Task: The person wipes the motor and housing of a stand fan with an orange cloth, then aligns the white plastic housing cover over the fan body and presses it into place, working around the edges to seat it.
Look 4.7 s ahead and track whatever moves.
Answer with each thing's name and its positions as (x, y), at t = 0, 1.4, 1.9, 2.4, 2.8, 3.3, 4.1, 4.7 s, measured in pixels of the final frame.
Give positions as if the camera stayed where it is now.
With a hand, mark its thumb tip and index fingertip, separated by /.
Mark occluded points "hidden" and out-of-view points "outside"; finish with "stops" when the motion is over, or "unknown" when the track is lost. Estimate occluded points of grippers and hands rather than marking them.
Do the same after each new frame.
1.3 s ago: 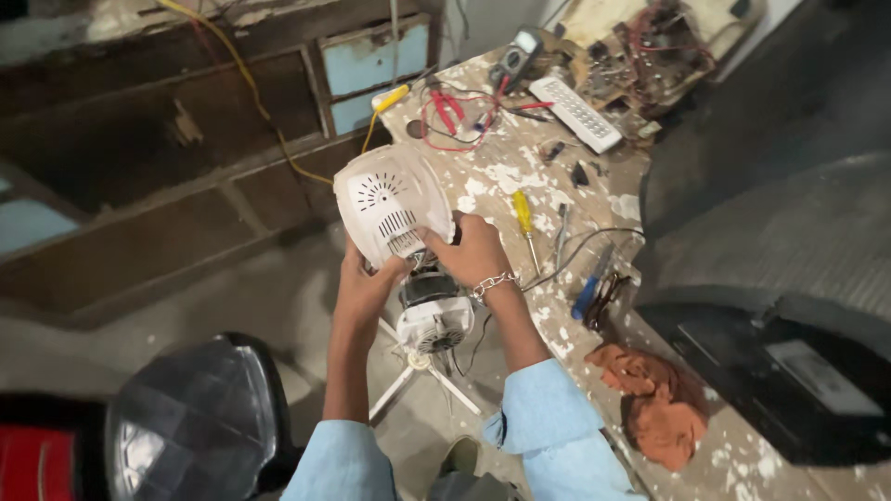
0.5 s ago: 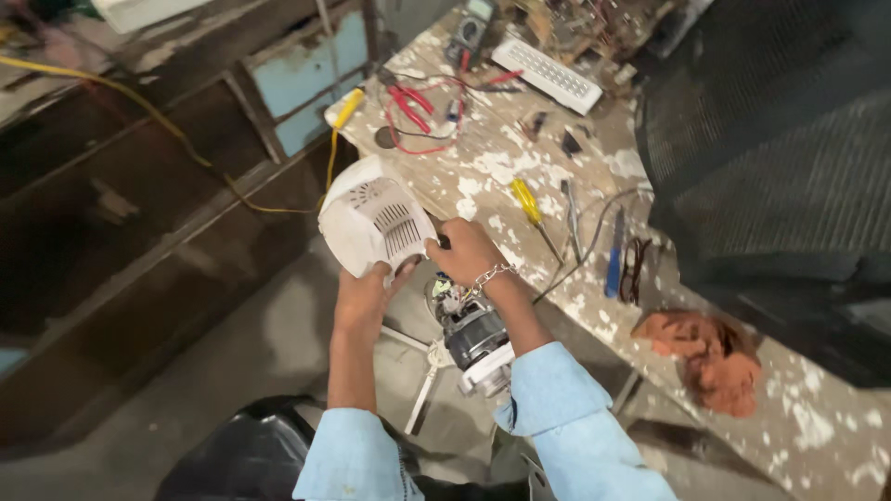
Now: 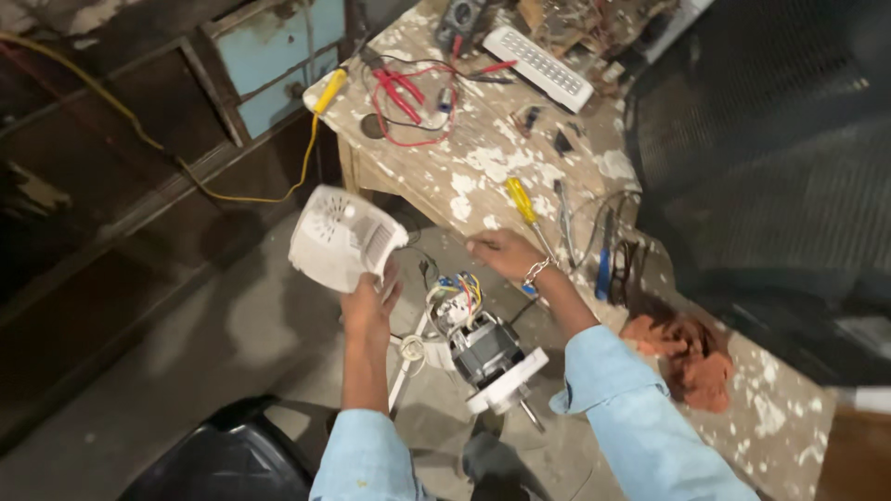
white plastic housing cover: (343, 239) (351, 197) (397, 204) (400, 228) (416, 250) (408, 266) (416, 273) (431, 277)
small pale wired capacitor: hidden (398, 240) (412, 230) (402, 248) hidden hidden hidden hidden
left hand: (376, 278)/(370, 257) (372, 254)/(326, 219) (399, 260)/(387, 233) (399, 284)/(380, 257) (412, 305)/(386, 264) (412, 338)/(376, 288) (395, 298)/(405, 289) (432, 306)/(423, 291)
right hand: (470, 247)/(468, 245) (402, 254)/(403, 240) (420, 257)/(429, 249) (440, 255)/(456, 237) (452, 281)/(455, 264) (451, 295)/(440, 278) (467, 305)/(449, 249) (479, 280)/(460, 257)

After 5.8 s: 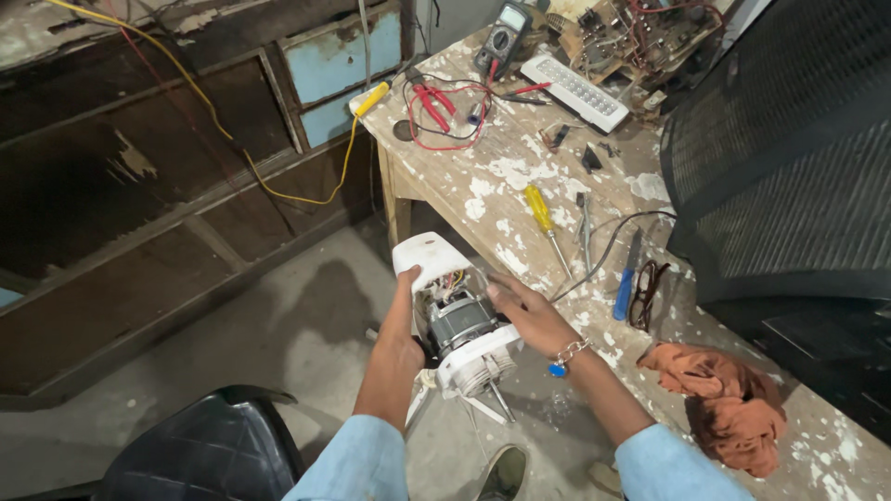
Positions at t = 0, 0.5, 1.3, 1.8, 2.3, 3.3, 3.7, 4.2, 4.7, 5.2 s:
white plastic housing cover: (433, 264) (438, 271) (427, 293) (433, 296) (445, 299) (458, 307) (464, 308) (465, 299) stops
left hand: (417, 268)/(440, 277) (428, 297)/(426, 283) (412, 317)/(414, 310) (416, 317)/(405, 309) (428, 331)/(411, 309) (406, 350)/(426, 340) (397, 368)/(431, 361) (396, 371)/(444, 372) (393, 362)/(436, 377) (382, 357)/(426, 339)
right hand: (493, 296)/(491, 279) (493, 279)/(490, 274) (454, 301)/(468, 281) (463, 307)/(463, 281) (466, 301)/(471, 271) (488, 317)/(481, 282) (494, 314)/(483, 281) (496, 303)/(475, 289) (495, 305)/(483, 276) (491, 308)/(482, 282)

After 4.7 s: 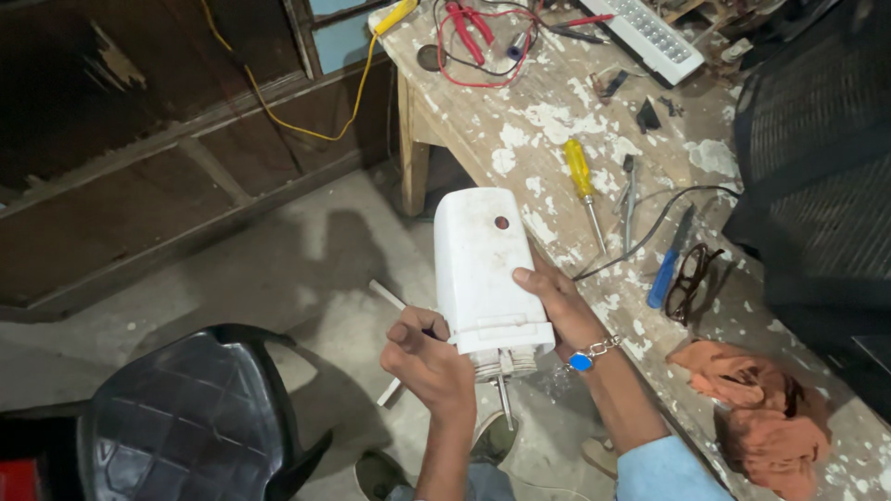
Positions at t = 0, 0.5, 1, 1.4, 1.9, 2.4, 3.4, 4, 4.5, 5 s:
white plastic housing cover: (486, 257) (481, 258) (479, 253) (475, 254) (461, 254) (467, 249) (483, 238) stops
white stand fan with motor: (501, 345) (501, 345) (513, 342) (515, 344) (502, 349) (509, 348) (481, 351) (484, 344) (493, 345) (501, 347)
left hand: (392, 327)/(440, 346) (380, 319)/(433, 302) (447, 270)/(431, 236) (455, 278)/(428, 236) (432, 285)/(418, 248) (442, 280)/(426, 243) (526, 318)/(441, 291) (524, 308)/(447, 283) (513, 312)/(444, 284) (508, 315)/(445, 286)
right hand: (517, 273)/(506, 237) (511, 275)/(503, 244) (515, 269)/(507, 230) (515, 264)/(501, 227) (500, 268)/(496, 235) (485, 254)/(497, 225) (512, 239)/(496, 230) (515, 229)/(495, 230) (509, 238)/(494, 219) (515, 241)/(499, 215)

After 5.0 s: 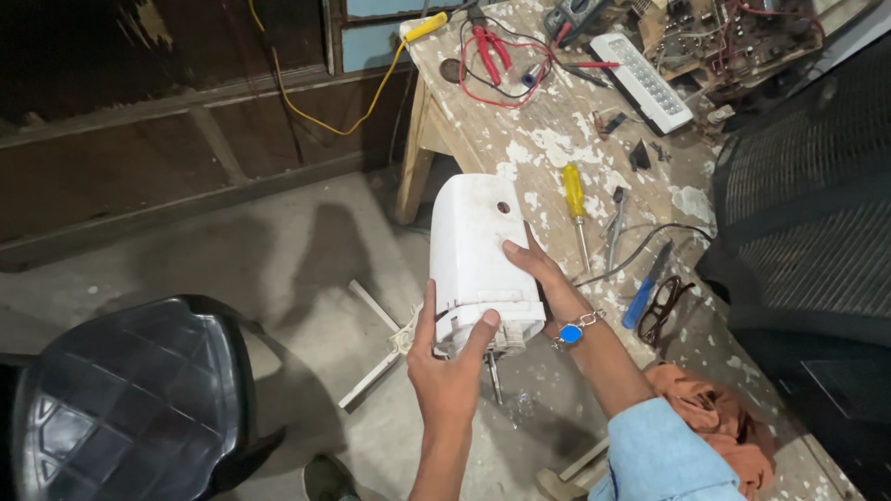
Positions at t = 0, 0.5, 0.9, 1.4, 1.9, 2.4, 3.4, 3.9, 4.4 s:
white plastic housing cover: (480, 242) (487, 241) (493, 238) (503, 233) (508, 230) (506, 229) (504, 240) (510, 234) (512, 232)
white stand fan with motor: (491, 328) (501, 328) (505, 325) (520, 321) (524, 318) (532, 316) (527, 322) (537, 315) (541, 311)
left hand: (493, 316)/(434, 283) (505, 316)/(446, 282) (515, 315)/(450, 285) (529, 311)/(463, 283) (532, 304)/(470, 282) (536, 305)/(451, 247) (537, 309)/(469, 252) (545, 294)/(474, 247) (549, 284)/(479, 244)
right hand: (508, 247)/(494, 225) (522, 248)/(503, 235) (533, 244)/(513, 237) (554, 240)/(530, 245) (563, 239)/(540, 243) (564, 238)/(540, 241) (489, 192)/(514, 184) (504, 186)/(529, 180) (503, 179)/(525, 177)

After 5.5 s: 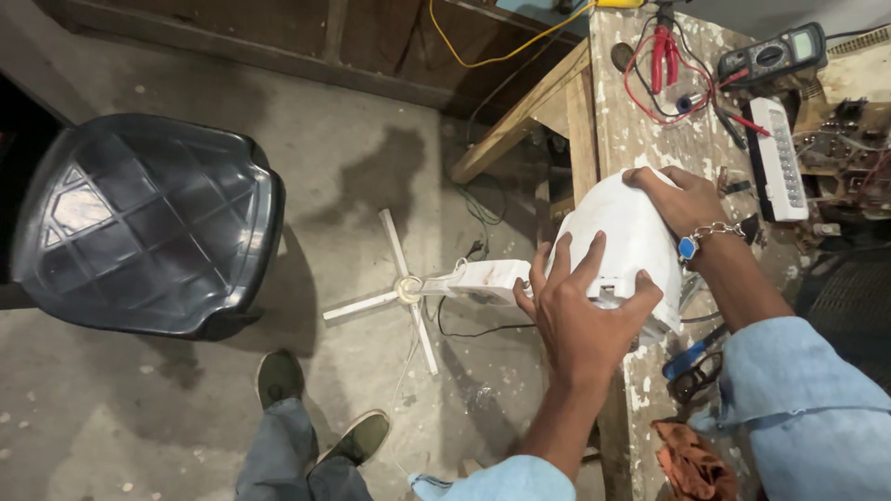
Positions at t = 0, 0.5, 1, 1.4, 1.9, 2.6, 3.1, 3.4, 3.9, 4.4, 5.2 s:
white plastic housing cover: (622, 237) (630, 236) (635, 236) (641, 233) (643, 230) (638, 223) (637, 242) (637, 245) (620, 252) (633, 251) (641, 265)
white stand fan with motor: (621, 320) (626, 327) (633, 330) (645, 326) (642, 325) (642, 317) (648, 328) (645, 336) (616, 340) (623, 341) (614, 350)
left hand: (647, 282)/(602, 237) (660, 301)/(604, 215) (666, 297)/(615, 219) (674, 296)/(623, 219) (676, 297)/(621, 217) (673, 276)/(617, 210) (670, 292)/(614, 227) (681, 312)/(613, 234) (599, 311)/(548, 274) (619, 316)/(568, 226) (606, 335)/(598, 240)
right hand: (633, 178)/(639, 188) (636, 176)/(638, 185) (650, 177)/(642, 187) (657, 166)/(665, 184) (659, 162)/(659, 174) (655, 157)/(652, 163) (622, 183)/(624, 180) (632, 203)/(616, 200) (625, 209)/(611, 204) (637, 192)/(605, 216) (622, 212)/(595, 240)

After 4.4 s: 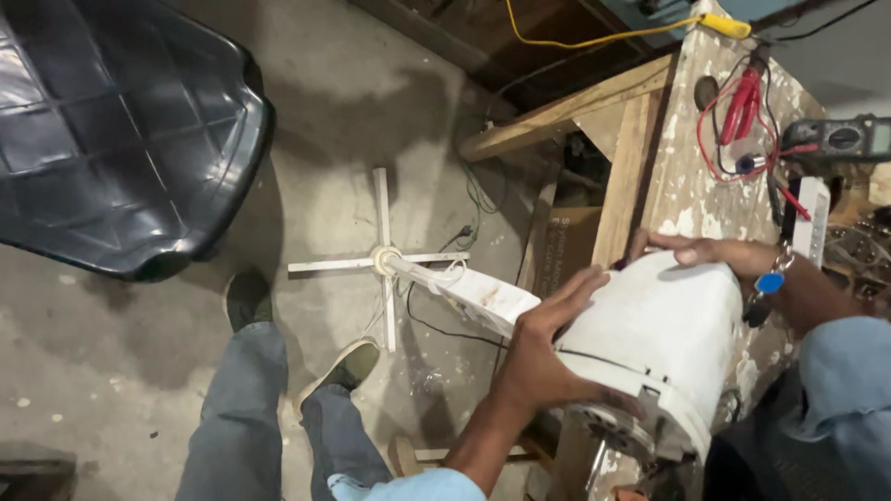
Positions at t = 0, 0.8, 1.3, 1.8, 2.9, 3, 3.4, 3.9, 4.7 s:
white plastic housing cover: (657, 323) (664, 343) (661, 344) (639, 333) (653, 346) (653, 349) (652, 353) (644, 357) (580, 310)
white stand fan with motor: (621, 417) (610, 426) (609, 430) (586, 416) (583, 418) (584, 421) (583, 426) (576, 435) (517, 389)
left hand: (633, 402)/(602, 281) (614, 418)/(629, 306) (610, 421)/(618, 303) (540, 354)/(544, 325) (490, 301)/(547, 353) (490, 301)/(547, 351) (498, 295)/(545, 349) (485, 297)/(539, 344) (447, 280)/(475, 289)
right hand: (677, 257)/(627, 263) (656, 275)/(613, 290) (658, 291)/(612, 298) (650, 274)/(607, 284) (651, 287)/(613, 292) (651, 285)/(610, 293) (650, 288)/(612, 295) (642, 283)/(595, 294) (623, 199)/(567, 245)

